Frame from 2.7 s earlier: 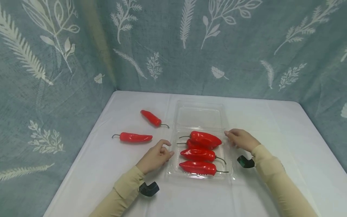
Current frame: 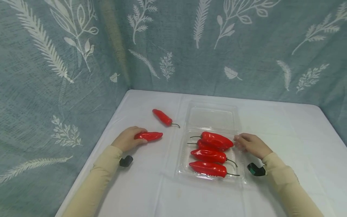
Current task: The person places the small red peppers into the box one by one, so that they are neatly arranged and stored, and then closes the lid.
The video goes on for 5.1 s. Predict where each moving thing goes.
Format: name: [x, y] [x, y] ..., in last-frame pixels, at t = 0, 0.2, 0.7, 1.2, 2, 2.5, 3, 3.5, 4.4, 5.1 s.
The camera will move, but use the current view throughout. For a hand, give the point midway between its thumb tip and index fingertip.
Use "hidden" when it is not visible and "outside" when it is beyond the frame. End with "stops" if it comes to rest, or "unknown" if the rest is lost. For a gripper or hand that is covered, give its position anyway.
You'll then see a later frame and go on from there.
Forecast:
long red pepper: [147, 136] [150, 136] [160, 131] [182, 135] [210, 149] [216, 153] [214, 152] [214, 152] [211, 151] [211, 151]
left hand: [141, 136] [143, 136] [153, 130] [174, 135] [201, 147] [206, 150] [204, 150] [204, 149] [160, 119] [160, 117]

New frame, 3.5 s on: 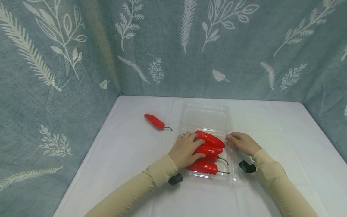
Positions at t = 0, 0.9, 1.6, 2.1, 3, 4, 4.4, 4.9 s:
small red pepper: [155, 121] [155, 123] [155, 122] [155, 122] [154, 125] [159, 125] [171, 131] [188, 146]
left hand: [196, 149] [152, 122] [152, 121] [153, 122] [152, 125] [159, 124] [170, 130] [187, 145]

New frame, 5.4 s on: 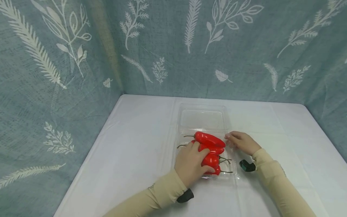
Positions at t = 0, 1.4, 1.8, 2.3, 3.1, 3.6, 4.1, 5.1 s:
small red pepper: [207, 160] [208, 164] [205, 162] [198, 161] stops
clear plastic box's hinged lid: [202, 118] [202, 118] [202, 118] [202, 118] [202, 118] [203, 118] [203, 118] [205, 106]
left hand: [203, 159] [205, 164] [203, 161] [181, 132] [170, 113] [173, 114] [173, 114] [173, 104]
right hand: [217, 137] [217, 137] [217, 137] [220, 133] [220, 117] [219, 116] [219, 115] [224, 107]

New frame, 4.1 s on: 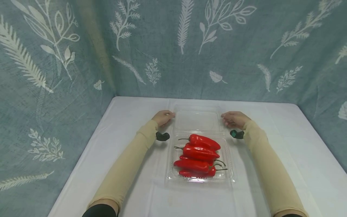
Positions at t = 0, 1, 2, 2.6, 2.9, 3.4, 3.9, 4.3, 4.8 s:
clear plastic box's hinged lid: [197, 119] [200, 108] [203, 115] [204, 129] [204, 141] [201, 151] stops
left hand: [168, 115] [167, 106] [164, 111] [159, 131] [157, 146] [158, 159] [161, 163] stops
right hand: [214, 116] [218, 108] [231, 111] [234, 138] [236, 148] [230, 160] [229, 164] [227, 166] [228, 169]

